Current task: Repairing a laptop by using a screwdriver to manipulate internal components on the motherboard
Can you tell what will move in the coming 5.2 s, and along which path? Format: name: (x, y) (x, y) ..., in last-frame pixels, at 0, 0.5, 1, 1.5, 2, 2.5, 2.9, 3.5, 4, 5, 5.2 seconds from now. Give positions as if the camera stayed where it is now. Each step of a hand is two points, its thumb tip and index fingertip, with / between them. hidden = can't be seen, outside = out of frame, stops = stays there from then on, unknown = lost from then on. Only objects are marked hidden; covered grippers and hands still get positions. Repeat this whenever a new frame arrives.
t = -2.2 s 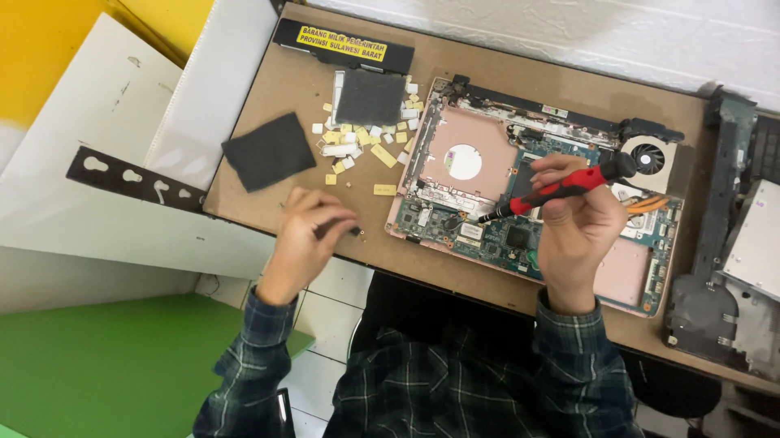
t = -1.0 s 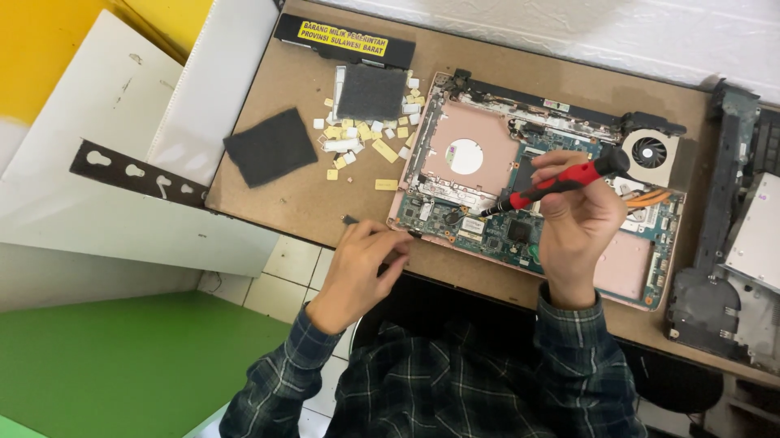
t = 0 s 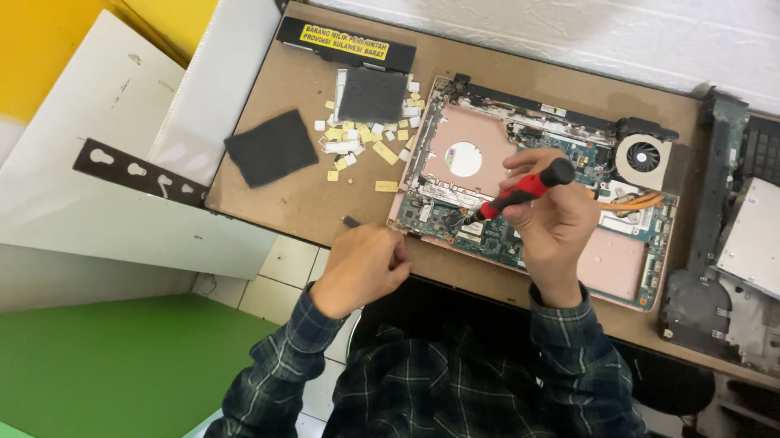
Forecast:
red and black screwdriver: (514, 197) (501, 194) (432, 193) (362, 178) (362, 190) (365, 194) (398, 217) (395, 211) (400, 205) (389, 208) (387, 206)
left hand: (405, 269)/(396, 265) (403, 258)/(396, 257) (413, 214)/(402, 165) (357, 185)/(351, 167) (353, 197)/(343, 171) (360, 200)/(352, 175) (406, 223)/(407, 195) (408, 221)/(424, 183) (425, 228)/(429, 165) (433, 237)/(431, 158) (412, 217)/(425, 190)
right hand: (505, 205)/(505, 189) (483, 211)/(485, 196) (412, 210)/(427, 198) (433, 213)/(435, 189) (420, 233)/(423, 208) (421, 231)/(423, 208) (420, 232)/(420, 207) (382, 212)/(380, 205) (391, 222)/(384, 207) (388, 213)/(378, 214) (393, 211)/(372, 205)

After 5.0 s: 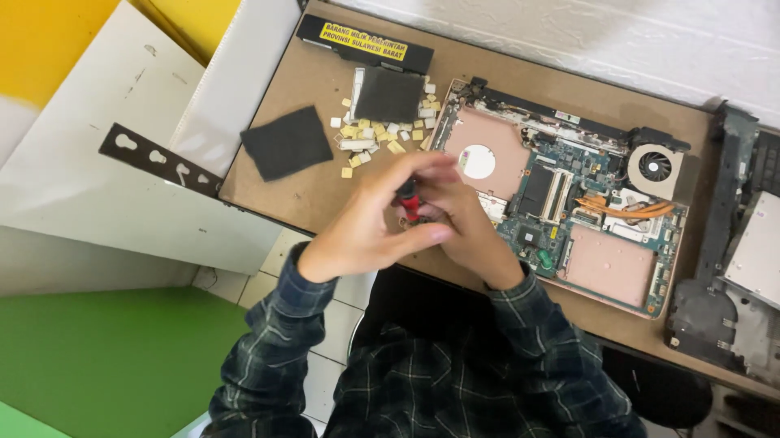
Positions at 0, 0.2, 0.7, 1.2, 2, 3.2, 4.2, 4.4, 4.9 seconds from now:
red and black screwdriver: (411, 203) (409, 202) (422, 200) (425, 197) (409, 199) (546, 185) (536, 189) stops
left hand: (457, 232)/(457, 155) (435, 213)/(450, 187) (436, 200)/(446, 170) (428, 196)/(448, 163) (448, 196)/(422, 189) (415, 224)/(417, 222) (422, 219)/(421, 222) (420, 220)/(420, 222) (416, 214)/(415, 220)
right hand: (407, 209)/(396, 210) (414, 207)/(392, 200) (413, 208)/(406, 203) (425, 203)/(408, 200) (392, 231)/(389, 191) (520, 190)/(516, 173) (509, 196)/(508, 175) stops

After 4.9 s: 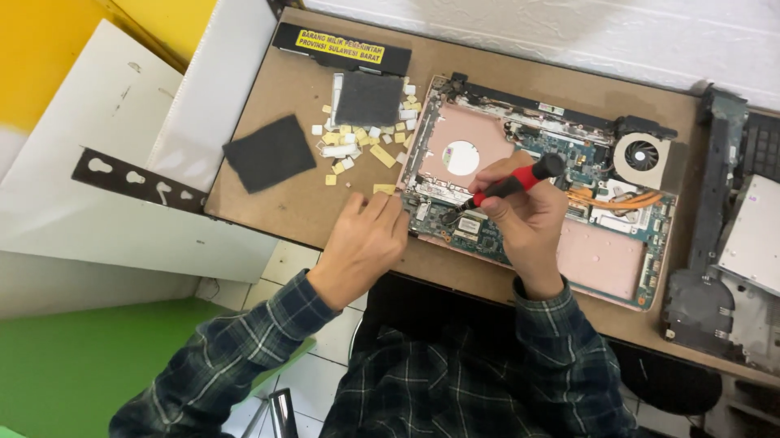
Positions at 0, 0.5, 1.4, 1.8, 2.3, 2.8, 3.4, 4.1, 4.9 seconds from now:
red and black screwdriver: (507, 186) (506, 188) (504, 188) (380, 232) (317, 232) (325, 201) (330, 200) (331, 200) (324, 192)
left hand: (396, 219)/(395, 224) (395, 220)/(396, 216) (388, 217)/(384, 204) (395, 242)/(388, 223) (305, 229)/(302, 228) (309, 186)/(311, 184) (334, 205)/(330, 196) (336, 201)/(334, 201) (322, 193)/(313, 199)
right hand: (480, 195)/(480, 174) (480, 198)/(477, 176) (476, 196)/(476, 175) (377, 244)/(385, 195) (435, 227)/(439, 206) (431, 234)/(435, 210) (427, 236)/(432, 209) (420, 235)/(425, 169) (427, 237)/(424, 171)

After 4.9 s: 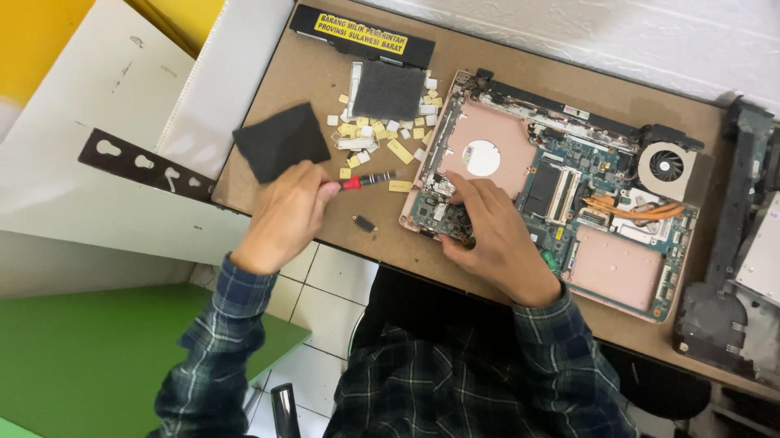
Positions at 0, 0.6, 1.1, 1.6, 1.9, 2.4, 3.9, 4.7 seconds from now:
red and black screwdriver: (340, 186) (401, 166) (391, 161) (385, 164) (380, 170) stops
left hand: (339, 188)/(328, 193) (417, 196)/(397, 194) (403, 199)/(394, 194) (401, 192)/(394, 197) (400, 192)/(398, 199) (406, 196)/(408, 199) (406, 203)/(397, 209) (410, 200)/(400, 209)
right hand: (445, 238)/(448, 170) (530, 266)/(546, 227) (531, 268)/(557, 222) (553, 277)/(588, 242) (579, 260)/(593, 227) (591, 247)/(610, 218) (584, 248)/(588, 223) (579, 244)/(586, 221)

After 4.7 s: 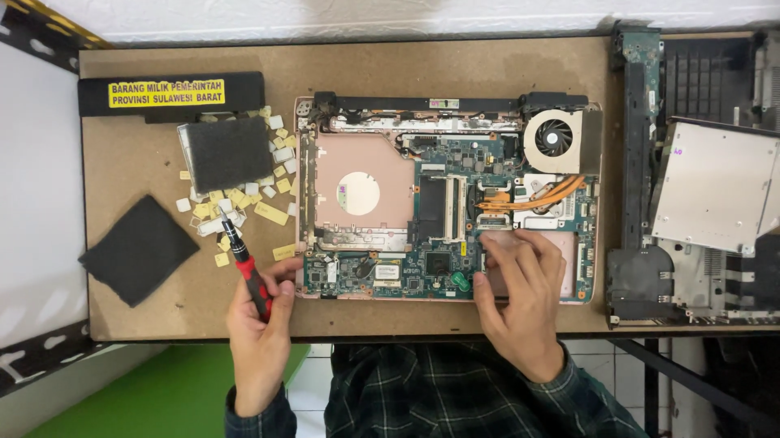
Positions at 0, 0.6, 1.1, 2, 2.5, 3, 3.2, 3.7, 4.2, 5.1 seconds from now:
red and black screwdriver: (245, 266) (241, 268) (238, 269) (252, 266) (258, 267) (259, 266) (260, 267) (352, 260) (387, 261) (264, 291)
left hand: (287, 283)/(280, 298) (286, 287)/(277, 302) (281, 285)/(269, 302) (295, 286)/(271, 303) (302, 283)/(283, 296) (303, 283)/(283, 298) (302, 283)/(283, 299) (372, 288)/(364, 263) (408, 281)/(395, 242) (246, 420)/(274, 284)
right hand: (478, 271)/(481, 239) (464, 275)/(467, 237) (464, 272)/(466, 238) (474, 273)/(486, 232) (506, 274)/(502, 236) (479, 275)/(499, 236) (468, 277)/(492, 239) (469, 274)/(486, 239) (475, 273)/(489, 245) (457, 282)/(448, 265)

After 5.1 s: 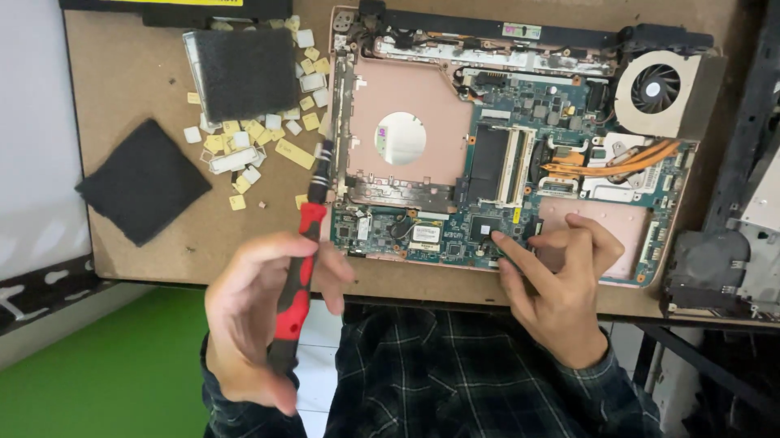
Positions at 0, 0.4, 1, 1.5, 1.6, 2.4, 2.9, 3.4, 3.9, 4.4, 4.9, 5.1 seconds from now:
red and black screwdriver: (302, 258) (305, 303) (328, 277) (334, 294) (337, 293) (341, 287) (347, 225) (371, 206) (379, 199) (445, 227) (443, 227) (448, 239)
left hand: (284, 413)/(312, 248) (333, 327)/(338, 292) (348, 281)/(350, 267) (366, 287)/(363, 277) (367, 290)/(365, 279) (375, 276)/(373, 267) (371, 246)/(375, 232) (388, 225)/(399, 206) (358, 231)/(399, 215) (433, 243)/(462, 241) (425, 244)/(462, 240) (458, 261)/(470, 246)
right hand: (505, 254)/(498, 235) (504, 252)/(500, 233) (506, 255)/(504, 235) (504, 256)/(506, 237) (503, 258)/(506, 237) (516, 263)/(515, 240) (605, 225)/(620, 202) (599, 226)/(609, 203) stops

